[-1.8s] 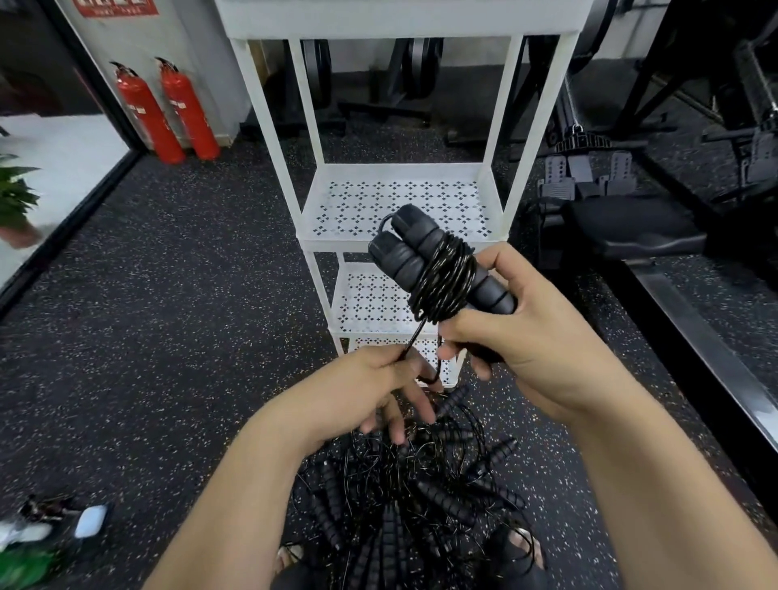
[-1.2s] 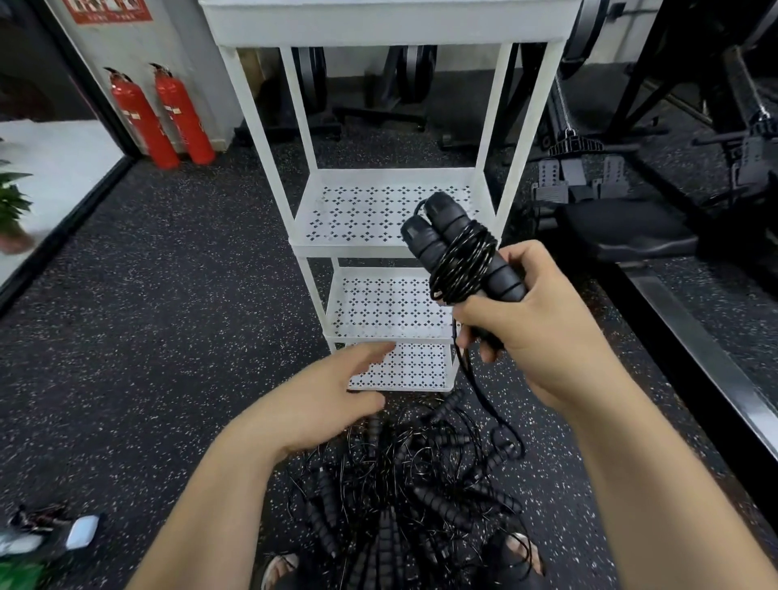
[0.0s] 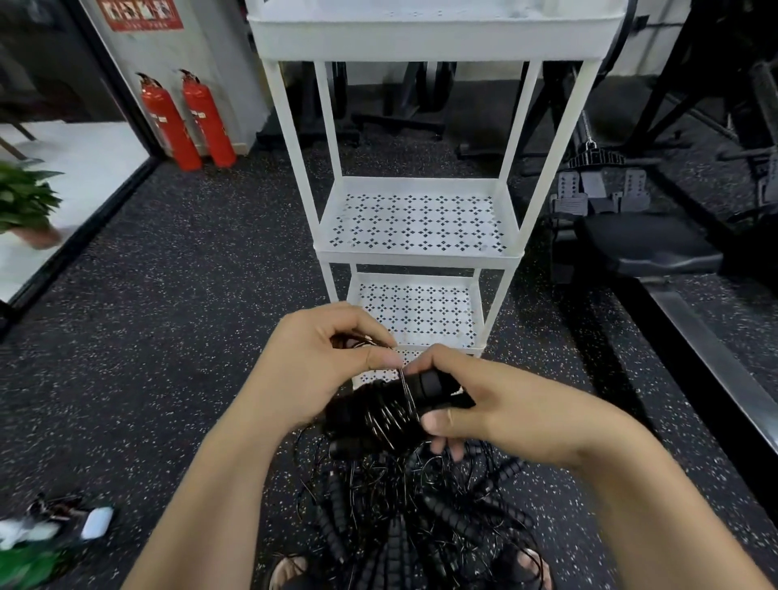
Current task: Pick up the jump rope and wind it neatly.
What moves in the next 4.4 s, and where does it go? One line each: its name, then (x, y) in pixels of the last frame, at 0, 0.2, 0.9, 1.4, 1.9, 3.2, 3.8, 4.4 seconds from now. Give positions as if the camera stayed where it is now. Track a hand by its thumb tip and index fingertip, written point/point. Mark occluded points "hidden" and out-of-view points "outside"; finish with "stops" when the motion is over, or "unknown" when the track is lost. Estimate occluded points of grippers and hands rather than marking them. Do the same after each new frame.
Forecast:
black jump rope with foam handles: (391, 411) (385, 430) (423, 273) (407, 161) outside outside outside outside
left hand: (406, 359)/(395, 345) (387, 345)/(383, 343) (394, 315)/(415, 296) (368, 190)/(390, 170) outside outside outside outside
right hand: (430, 417)/(414, 391) (440, 430)/(410, 395) (435, 309)/(458, 293) (393, 209)/(437, 224) outside outside (308, 6)/outside outside

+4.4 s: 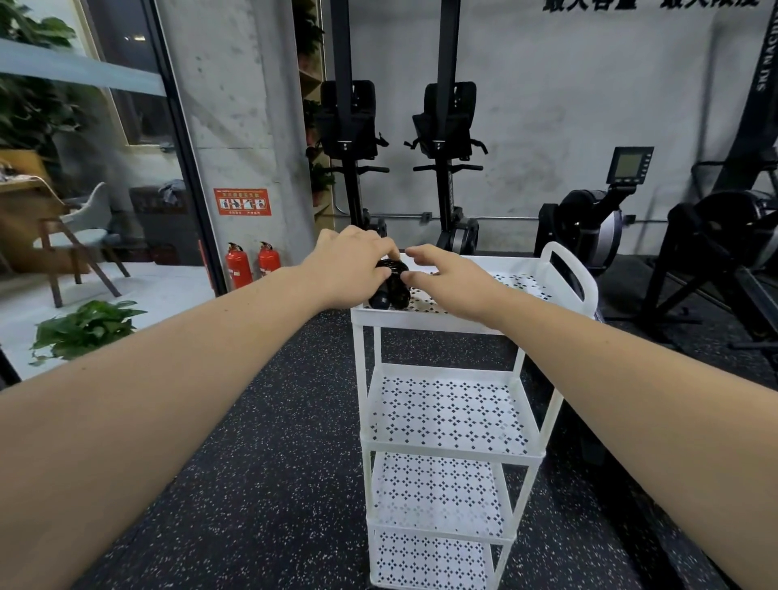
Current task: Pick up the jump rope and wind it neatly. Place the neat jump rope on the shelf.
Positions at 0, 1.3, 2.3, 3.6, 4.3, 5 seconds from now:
black jump rope with foam handles: (389, 285) hidden hidden (399, 306) stops
black jump rope with foam handles: outside outside outside (535, 546) (543, 551) (535, 548)
left hand: (391, 265)/(398, 252) outside outside (490, 589)/outside (485, 576)/outside (480, 560)/(497, 574)
right hand: (403, 269)/(406, 245) outside outside (491, 553)/(499, 566) (489, 553)/(492, 562) (491, 547)/(491, 551)

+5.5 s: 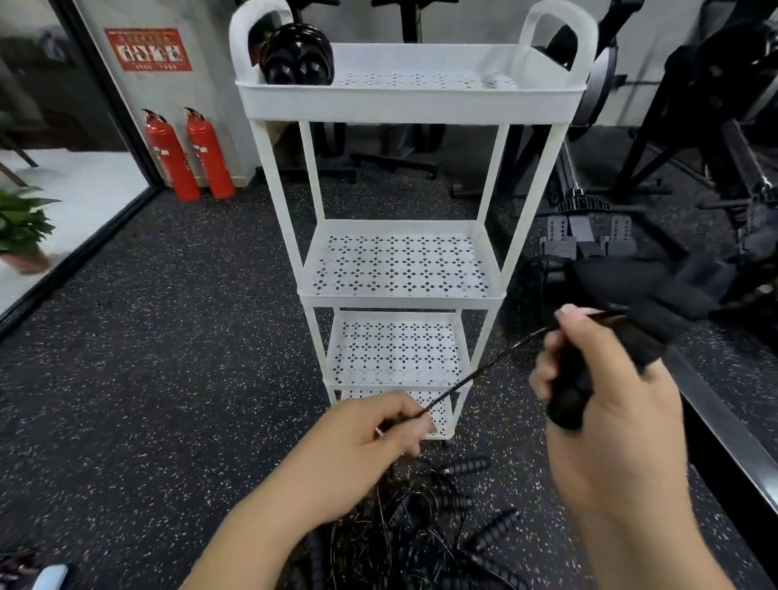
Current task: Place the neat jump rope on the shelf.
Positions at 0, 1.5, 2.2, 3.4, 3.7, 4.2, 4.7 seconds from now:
black jump rope with foam handles: (626, 341) (478, 367) (599, 343) (512, 358) (466, 363) (600, 333) (540, 351)
left hand: (431, 426)/(433, 441) (400, 396)/(428, 403) (403, 390)/(411, 405) (412, 381)/(426, 380) (410, 408)/(424, 398) (429, 413)/(423, 392) (430, 410)/(438, 408)
right hand: (564, 319)/(568, 324) (421, 383)/(429, 382) (540, 327)/(525, 312) (451, 357)/(457, 362) (424, 379)/(434, 383) (521, 333)/(527, 340) (471, 359)/(478, 366)

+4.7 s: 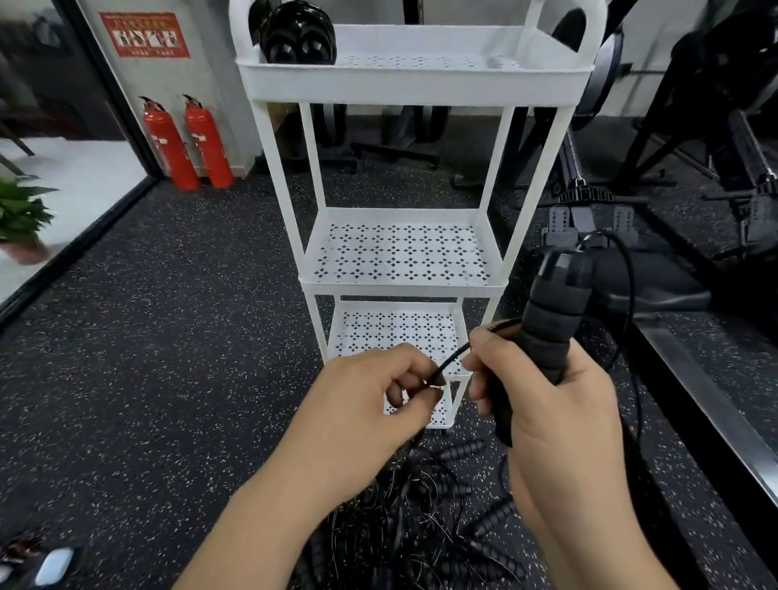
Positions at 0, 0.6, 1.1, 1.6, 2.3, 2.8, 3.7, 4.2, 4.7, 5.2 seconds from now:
black jump rope with foam handles: (545, 335) (474, 348) (583, 328) (559, 331) (520, 333) (641, 324) (508, 337) (576, 330) (635, 336) (502, 352)
left hand: (433, 394)/(441, 392) (399, 376)/(399, 405) (362, 376)/(407, 366) (450, 397)/(457, 385) (436, 393)/(446, 407) (398, 384)/(426, 382) (427, 391)/(448, 402) (441, 400)/(449, 347) (419, 361)/(444, 365) (429, 371)/(441, 395)
right hand: (475, 342)/(482, 349) (418, 363)/(425, 362) (514, 327)/(526, 336) (489, 328)/(497, 342) (462, 346)/(473, 357) (581, 298)/(581, 308) (457, 353)/(465, 368) (511, 322)/(514, 331) (592, 296)/(588, 309) (443, 352)/(450, 360)

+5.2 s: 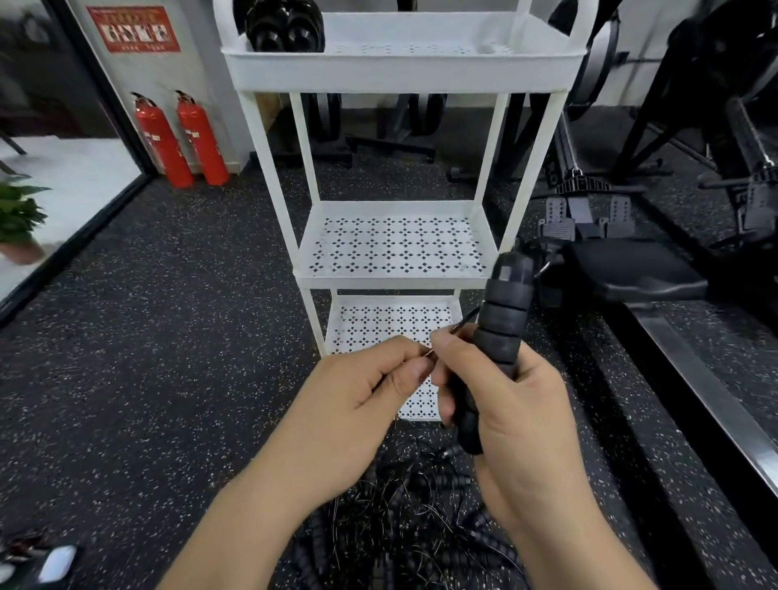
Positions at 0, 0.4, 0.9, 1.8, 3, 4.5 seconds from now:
black jump rope with foam handles: (495, 341) (637, 310) (486, 347) (558, 331) (491, 345) (599, 318)
left hand: (422, 361)/(434, 385) (429, 371)/(443, 369) (422, 351)/(440, 363) (409, 350)/(435, 354) (429, 361)/(431, 405) (444, 413)/(449, 424)
right hand: (435, 342)/(442, 349) (566, 291)/(577, 293) (435, 347)/(438, 359) (503, 313)/(496, 308) (437, 346)/(441, 350) (531, 307)/(552, 316)

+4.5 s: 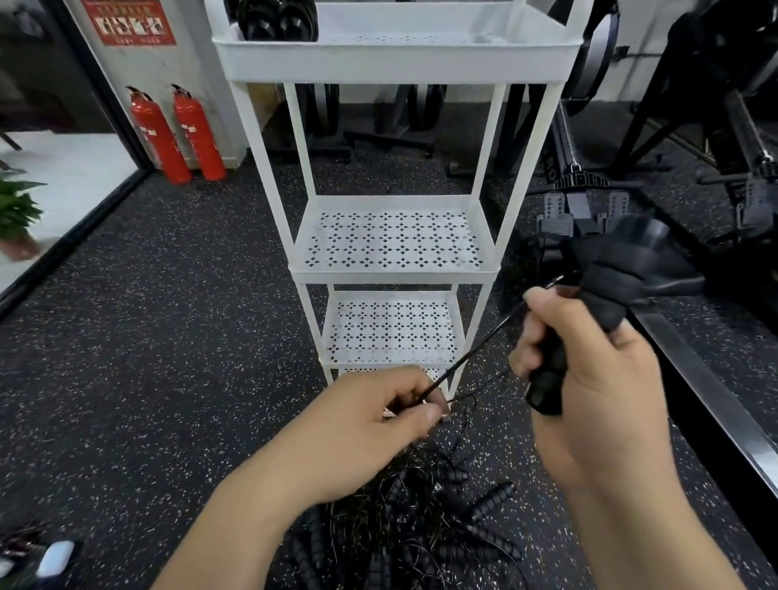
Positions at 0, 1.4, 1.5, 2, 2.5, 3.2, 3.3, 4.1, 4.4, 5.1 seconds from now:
black jump rope with foam handles: (593, 311) (479, 331) (481, 330) (573, 326) (486, 331) (486, 343) (477, 340) (472, 361) (482, 359) (403, 362)
left hand: (438, 407)/(443, 418) (414, 380)/(429, 400) (423, 396)/(436, 411) (440, 393)/(450, 413) (430, 383)/(432, 402) (425, 364)/(420, 401) (420, 365)/(418, 399) (432, 373)/(437, 374) (458, 404)/(453, 365) (389, 335)/(394, 323)
right hand: (526, 300)/(546, 309) (428, 350)/(437, 355) (431, 348)/(442, 360) (523, 302)/(523, 295) (435, 348)/(441, 353) (434, 344)/(444, 354) (425, 353)/(434, 364) (434, 347)/(439, 353) (463, 323)/(485, 337) (426, 334)/(415, 345)

